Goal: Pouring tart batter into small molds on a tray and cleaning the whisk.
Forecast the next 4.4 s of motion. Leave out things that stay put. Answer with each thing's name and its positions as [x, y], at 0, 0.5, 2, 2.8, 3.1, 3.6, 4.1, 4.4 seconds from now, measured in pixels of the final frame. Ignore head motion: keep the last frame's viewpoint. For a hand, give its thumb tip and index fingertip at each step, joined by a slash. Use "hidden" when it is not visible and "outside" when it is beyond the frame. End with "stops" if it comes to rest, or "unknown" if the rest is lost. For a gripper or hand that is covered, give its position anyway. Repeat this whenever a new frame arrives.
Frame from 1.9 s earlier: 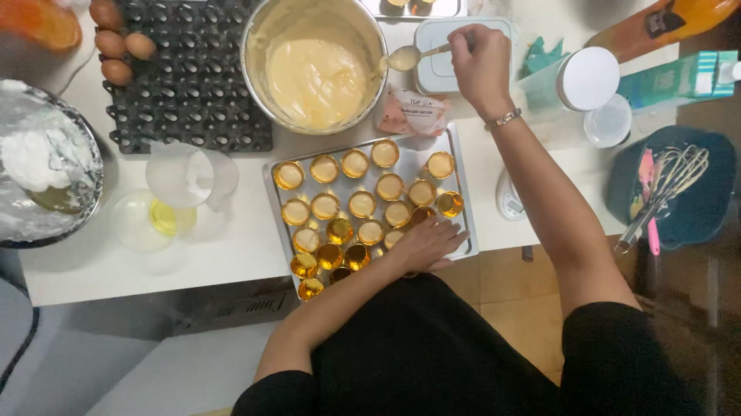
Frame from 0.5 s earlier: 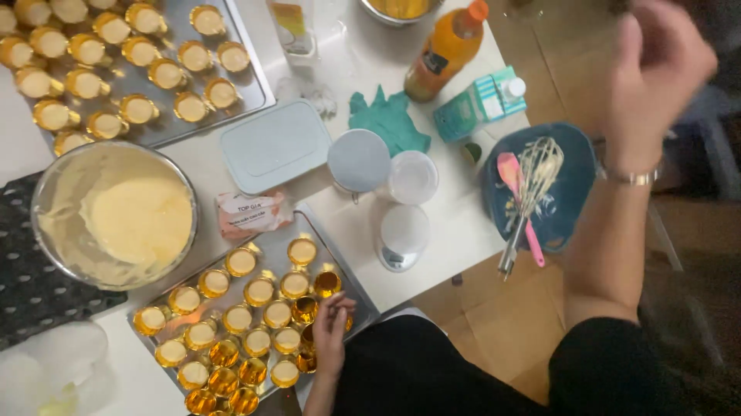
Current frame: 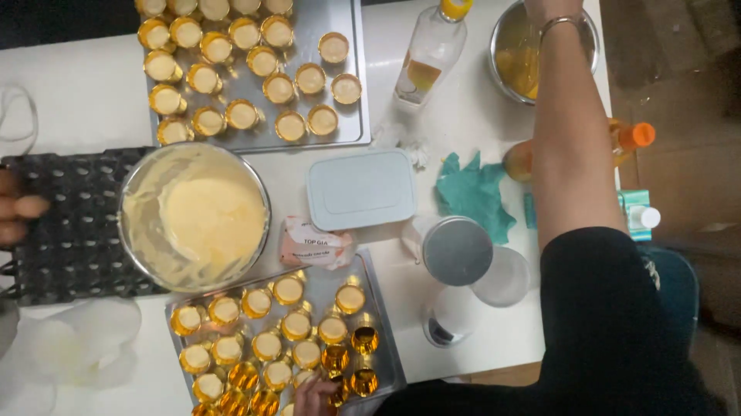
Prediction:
large steel bowl of batter: [195, 217] [195, 217] [195, 217] [195, 217] [207, 198] [192, 185] [142, 215] [127, 253]
steel balloon whisk: [530, 49] [529, 24] [563, 37] [568, 38] [579, 33] outside [563, 27] [568, 39]
left hand: [313, 392]/[314, 369] [239, 351]/[245, 357] [220, 363]/[220, 346] [169, 275]/[177, 258] [166, 264]/[185, 240] [152, 256]/[177, 219] [115, 316]/[145, 268] [102, 369]/[134, 301]

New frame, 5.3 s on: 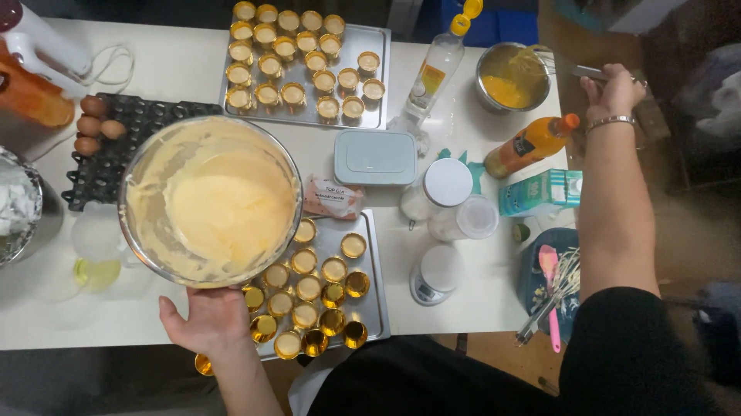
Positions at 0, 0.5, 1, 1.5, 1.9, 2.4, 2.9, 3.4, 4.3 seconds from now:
large steel bowl of batter: [211, 202] [207, 217] [202, 226] [220, 233] [256, 242] [216, 249] [255, 247] [270, 229] [243, 225]
steel balloon whisk: [567, 68] [522, 83] [552, 70] [474, 111] [319, 283] [303, 281] [313, 281] [303, 239] [271, 235]
left hand: [160, 301]/[189, 257] [156, 315]/[185, 277] [156, 324]/[182, 281] [187, 325]/[193, 291] [217, 328]/[223, 302] [183, 335]/[185, 311] [211, 323]/[219, 298] [219, 298]/[225, 277] [194, 301]/[204, 279]
right hand: [608, 65]/[621, 70] [533, 73]/[539, 71] [578, 59]/[579, 58] [559, 123]/[550, 123] [318, 333]/[309, 329] [287, 330]/[272, 327] [303, 332]/[288, 330] [285, 252]/[275, 249] [258, 305]/[235, 302]

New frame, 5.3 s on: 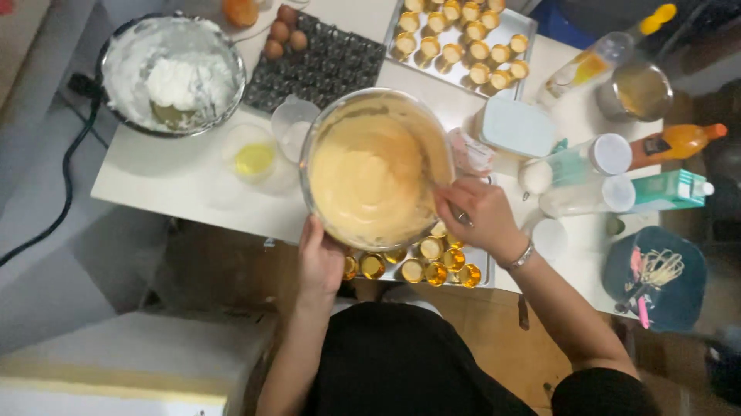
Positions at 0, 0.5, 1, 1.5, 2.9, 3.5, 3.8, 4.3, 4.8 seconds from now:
large steel bowl of batter: [377, 169] [399, 177] [468, 195] [432, 121] [437, 99] [459, 116] [481, 126] stops
steel balloon whisk: [428, 183] [417, 180] [441, 191] [488, 131] stops
left hand: [318, 218]/[330, 204] [316, 220]/[330, 201] [363, 223]/[376, 203] [338, 157]/[361, 145] [373, 117]/[387, 103] [390, 142]/[411, 128] [410, 157]/[410, 154] [391, 202]/[401, 193] [375, 138]/[377, 141]
right hand: [438, 202]/[435, 196] [432, 208]/[436, 206] [476, 225]/[479, 222] [501, 250]/[514, 210] [565, 294]/[583, 273] [640, 373]/[656, 359] [687, 415]/[700, 400] [724, 404]/[729, 389] [626, 342]/[629, 328]

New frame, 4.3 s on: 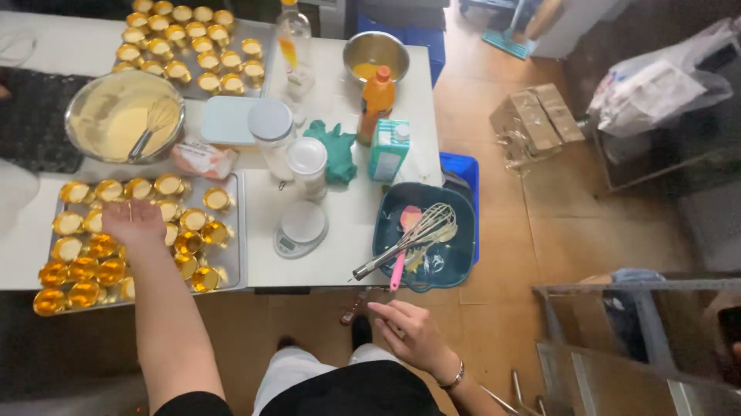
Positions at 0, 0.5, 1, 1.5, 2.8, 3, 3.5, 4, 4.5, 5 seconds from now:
large steel bowl of batter: [125, 117] [125, 117] [129, 77] [77, 109] [37, 150] [9, 147] [10, 141] [31, 149] [16, 143] outside
steel balloon whisk: [150, 128] [150, 128] [150, 128] [128, 116] [61, 189] [102, 194] [56, 218] [38, 213] [57, 184] [122, 183]
left hand: [94, 206]/[119, 196] [91, 151]/[102, 154] [130, 106]/[147, 101] [85, 152]/[105, 145] [55, 203]/[76, 195] [33, 212]/[55, 203] [22, 209]/[44, 201] [33, 210]/[52, 206] [26, 198]/[39, 199] [2, 185]/[5, 207]
right hand: [378, 320]/[371, 303] [255, 279]/[245, 263] [157, 153]/[147, 122] [132, 135]/[131, 126] [84, 207]/[84, 203] [111, 211]/[106, 210] [78, 221]/[69, 217] [64, 223]/[54, 219] [79, 200]/[71, 193] [139, 192]/[151, 192]

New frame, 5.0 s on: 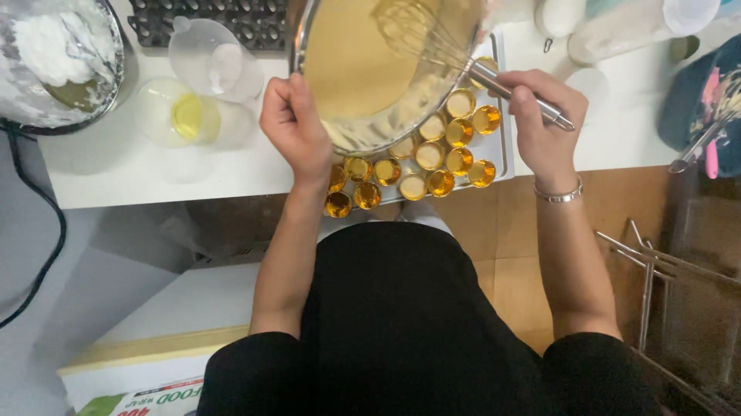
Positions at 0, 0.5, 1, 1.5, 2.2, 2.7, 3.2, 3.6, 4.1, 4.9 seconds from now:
large steel bowl of batter: [386, 58] [364, 90] [358, 102] [357, 109] [353, 112] [353, 104] [323, 97] [317, 96] [326, 90] [324, 131]
steel balloon whisk: [465, 65] [453, 95] [452, 108] [454, 114] [457, 117] [458, 114] [464, 109] [523, 118] [470, 141] [462, 137]
left hand: [295, 79]/[300, 111] [290, 124]/[292, 152] [298, 136]/[297, 164] [295, 136]/[297, 164] [295, 135]/[297, 162] [294, 132]/[296, 160] [233, 131]/[256, 120] [229, 127]/[247, 107] [241, 114]/[261, 104] [253, 168]/[267, 188]
right hand: [517, 85]/[503, 78] [488, 122]/[482, 115] [475, 131]/[471, 123] [476, 134]/[471, 125] [480, 137]/[476, 129] [483, 135]/[479, 126] [502, 125]/[488, 117] [566, 129]/[543, 125] [498, 140]/[486, 139] [497, 136]/[484, 138]

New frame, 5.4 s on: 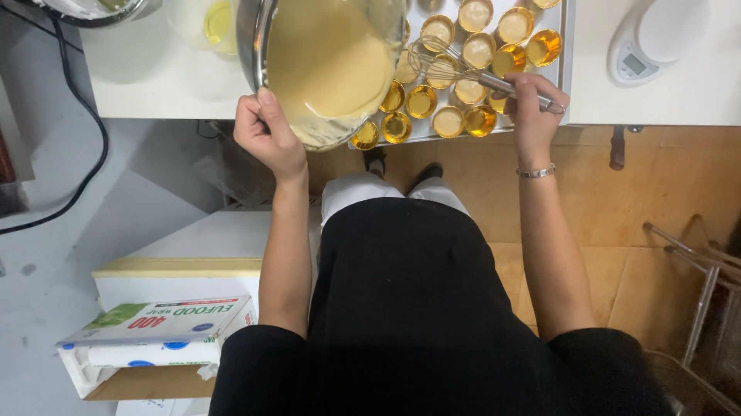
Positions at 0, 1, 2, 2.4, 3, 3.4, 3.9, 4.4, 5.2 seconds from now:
large steel bowl of batter: [323, 60] [324, 55] [304, 46] [295, 55] [285, 71] [280, 73] [285, 71] [286, 71] [276, 69]
steel balloon whisk: [479, 76] [476, 71] [455, 96] [454, 102] [456, 98] [453, 96] [451, 91] [435, 83] [417, 105]
left hand: [263, 92]/[273, 121] [261, 91]/[271, 119] [220, 84]/[249, 98] [212, 98]/[239, 91] [231, 112]/[247, 138] [232, 113]/[248, 138] [231, 109]/[246, 136] [228, 110]/[245, 135] [210, 109]/[235, 130]
right hand: [521, 76]/[505, 79] [515, 72]/[500, 75] [489, 97]/[480, 98] [483, 103]/[476, 102] [487, 97]/[479, 99] [485, 95]/[477, 95] [482, 91]/[474, 91] [466, 82]/[459, 83] [443, 102]/[437, 102]

